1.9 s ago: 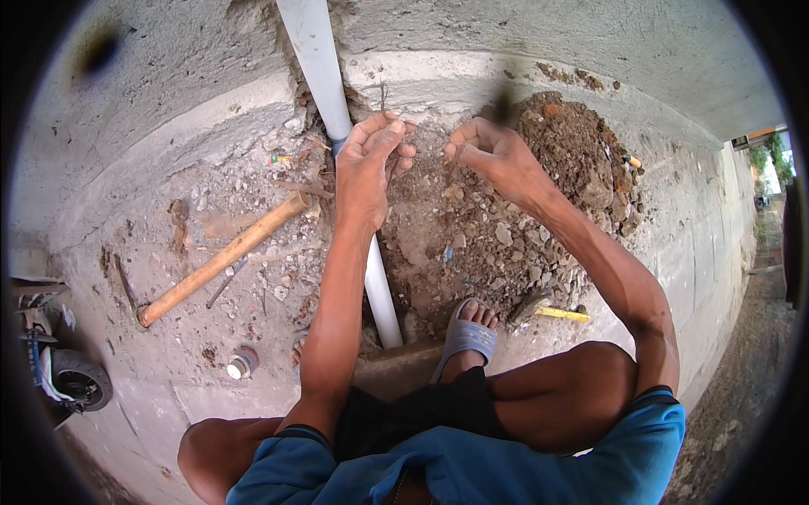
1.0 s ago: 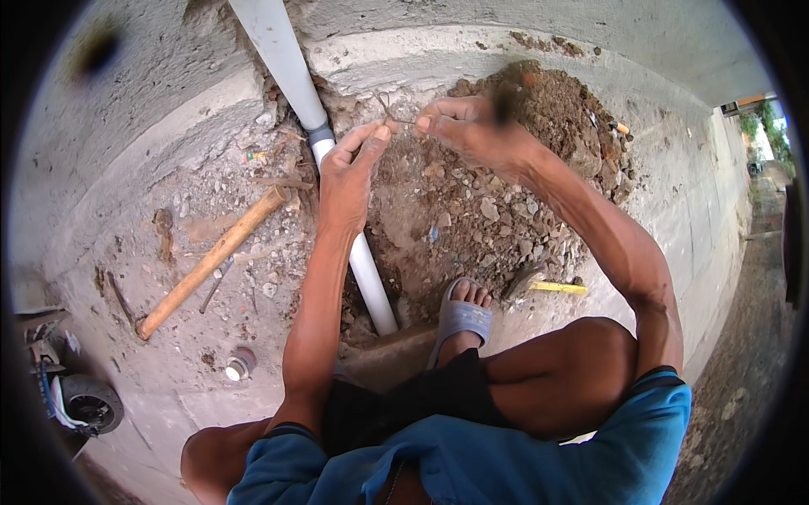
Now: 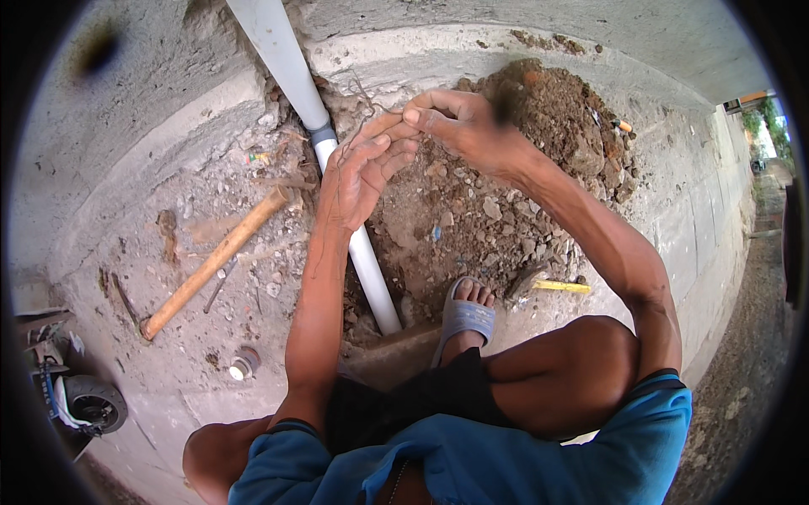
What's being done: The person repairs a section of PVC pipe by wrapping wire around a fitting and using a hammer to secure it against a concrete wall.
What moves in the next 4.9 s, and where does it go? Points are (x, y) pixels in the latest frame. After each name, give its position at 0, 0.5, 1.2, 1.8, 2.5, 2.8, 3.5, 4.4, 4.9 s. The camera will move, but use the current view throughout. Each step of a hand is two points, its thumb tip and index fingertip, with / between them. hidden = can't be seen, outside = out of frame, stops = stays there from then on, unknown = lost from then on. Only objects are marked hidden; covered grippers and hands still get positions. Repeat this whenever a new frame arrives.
thin tie wire with nail: (372, 111) (392, 121) (386, 109) (381, 126) (388, 140) (394, 146) (423, 137) (404, 148) (407, 141)
left hand: (377, 130)/(402, 119) (374, 124)/(381, 128) (350, 108)/(368, 111) (361, 110)/(371, 119) (373, 131)/(394, 134) (383, 132)/(403, 136) (405, 142)/(419, 142) (400, 143)/(406, 134) (396, 139)/(406, 125)
right hand: (407, 115)/(407, 128) (415, 125)/(421, 130) (395, 143)/(393, 148) (397, 130)/(411, 154) (390, 156)/(408, 168) (394, 170)/(427, 187) (458, 136)/(443, 123) (410, 173)/(411, 177) (414, 139)/(399, 147)

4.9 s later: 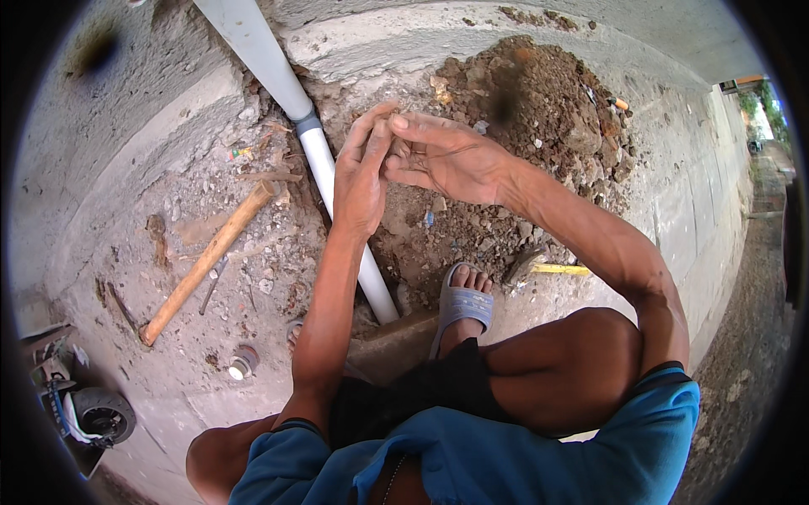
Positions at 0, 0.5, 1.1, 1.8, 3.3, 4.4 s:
thin tie wire with nail: (392, 126) (419, 126) (412, 139) (421, 96) (400, 154) (411, 129)
left hand: (380, 125)/(391, 109) (335, 118)/(340, 100) (399, 153)/(408, 125) (403, 148)/(412, 149) (384, 162)/(391, 161) (366, 128)/(378, 126)
right hand: (398, 124)/(384, 132) (429, 121)/(437, 159) (418, 142)/(435, 169) (431, 127)/(433, 115) (415, 160)/(414, 150) (421, 148)/(411, 150)

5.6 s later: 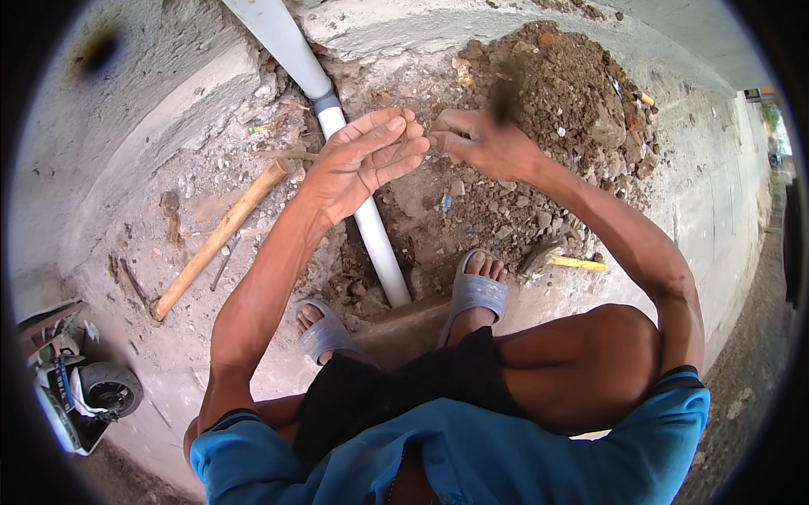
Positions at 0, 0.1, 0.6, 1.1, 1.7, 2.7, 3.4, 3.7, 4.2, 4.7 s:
thin tie wire with nail: (427, 134) (423, 139) (449, 161) (428, 182) (337, 176) outside outside outside stops
short bent wire offcut: hidden hidden (303, 160) (259, 278) (255, 290) stops
left hand: (396, 125)/(409, 118) (392, 129)/(404, 122) (301, 154)/(303, 156) (255, 283)/(255, 281) (329, 182)/(326, 170) outside outside unknown
right hand: (431, 138)/(445, 145) (422, 148)/(434, 149) (453, 170)/(456, 176) (438, 178)/(429, 176) (355, 184)/(348, 173) outside outside outside outside outside

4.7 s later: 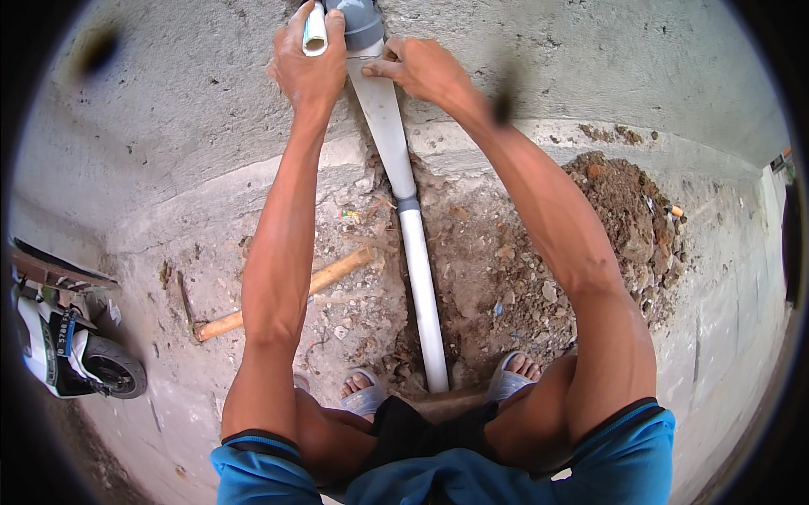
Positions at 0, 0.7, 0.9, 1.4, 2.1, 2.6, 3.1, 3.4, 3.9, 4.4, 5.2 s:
thin tie wire with nail: (367, 57) (357, 62) (351, 60) (358, 56) (368, 135) (343, 263) (340, 312) (337, 317) (348, 317) (334, 318) (346, 334)
left hand: (340, 13)/(314, 5) (347, 71)/(336, 58) (326, 66)/(323, 61) (341, 64)/(332, 63) (328, 150)/(323, 145) (315, 275)/(320, 274) (324, 348)/(318, 340) (322, 354)/(316, 349) (331, 339)/(324, 336) (320, 321)/(322, 317) (345, 355)/(345, 353)
right hand: (360, 74)/(393, 67) (362, 74)/(390, 67) (359, 76)/(385, 68) (369, 60)/(397, 56) (388, 140)/(393, 141) (350, 265)/(353, 246) (346, 313)/(350, 310) (347, 318)/(349, 315) (351, 315)/(352, 312) (342, 314)/(338, 309) (353, 325)/(351, 321)

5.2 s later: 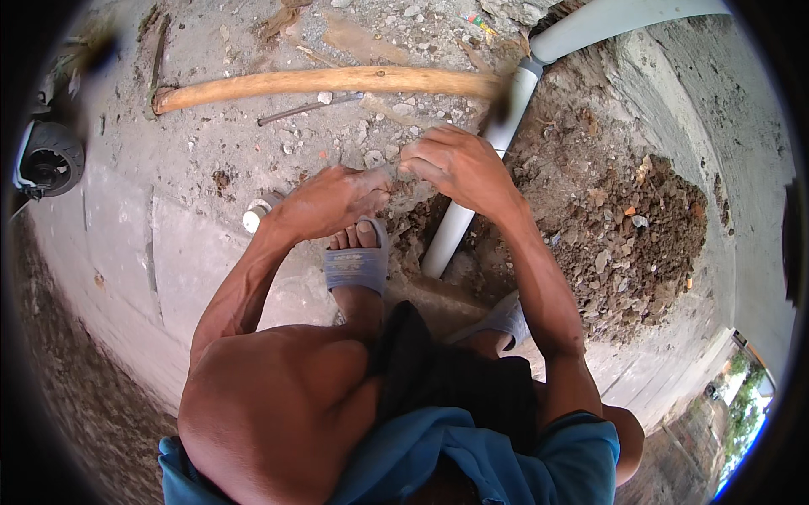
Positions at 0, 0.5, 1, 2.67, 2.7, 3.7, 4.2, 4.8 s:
thin tie wire with nail: (396, 172) (384, 154) (404, 150) (304, 140) (304, 127) (236, 37) outside (715, 85)
yellow-handled claw hammer: (574, 342) (574, 342) (574, 342) (574, 342) (574, 342) (574, 342) (574, 342) (527, 420)
left hand: (376, 199)/(375, 194) (369, 150)/(372, 138) (376, 180)/(391, 153) (292, 177)/(290, 185) (281, 168)/(282, 176) (245, 87)/(254, 91) outside (717, 56)/(713, 35)
right hand: (416, 167)/(414, 159) (401, 173)/(411, 170) (416, 136)/(410, 138) (393, 116)/(396, 108) (405, 106)/(408, 98) (613, 307)/(612, 309) (544, 324)/(551, 329) (566, 354)/(561, 353)

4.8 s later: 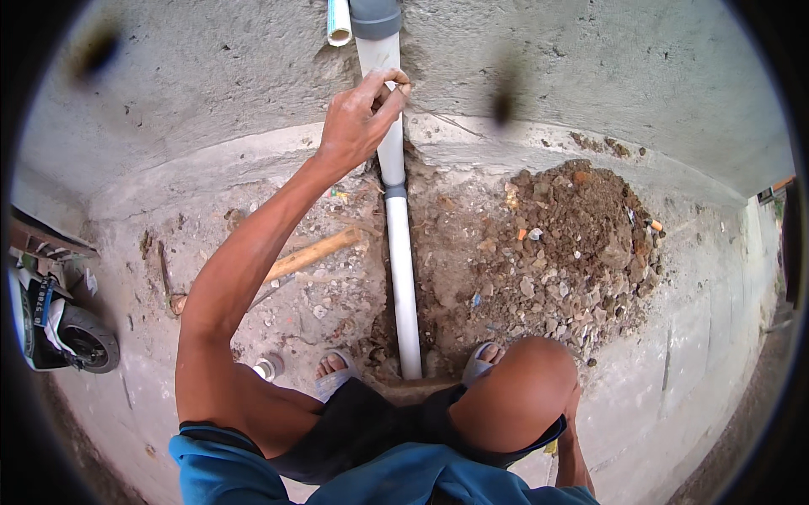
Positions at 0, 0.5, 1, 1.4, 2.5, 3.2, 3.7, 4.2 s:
thin tie wire with nail: (427, 114) (456, 37) (468, 57) (463, 75) (347, 152) (336, 175) (317, 167) (300, 156)
yellow-handled claw hammer: (551, 446) (688, 151) (643, 139) (634, 135) (579, 79) (500, 49) (548, 51) (613, 64)
left hand: (406, 98)/(400, 86) (431, 32)/(421, 32) (432, 44)/(427, 43) (433, 57)/(429, 54) (324, 153)/(321, 150) (287, 165)/(285, 160) (273, 172)/(272, 168) (274, 167)/(276, 158)
right hand: (556, 374)/(555, 375) (693, 103)/(670, 90) (644, 109)/(627, 104) (629, 107)/(616, 105) (537, 65)/(515, 60) (489, 46)/(486, 67) (544, 59)/(515, 72) (641, 67)/(588, 60)

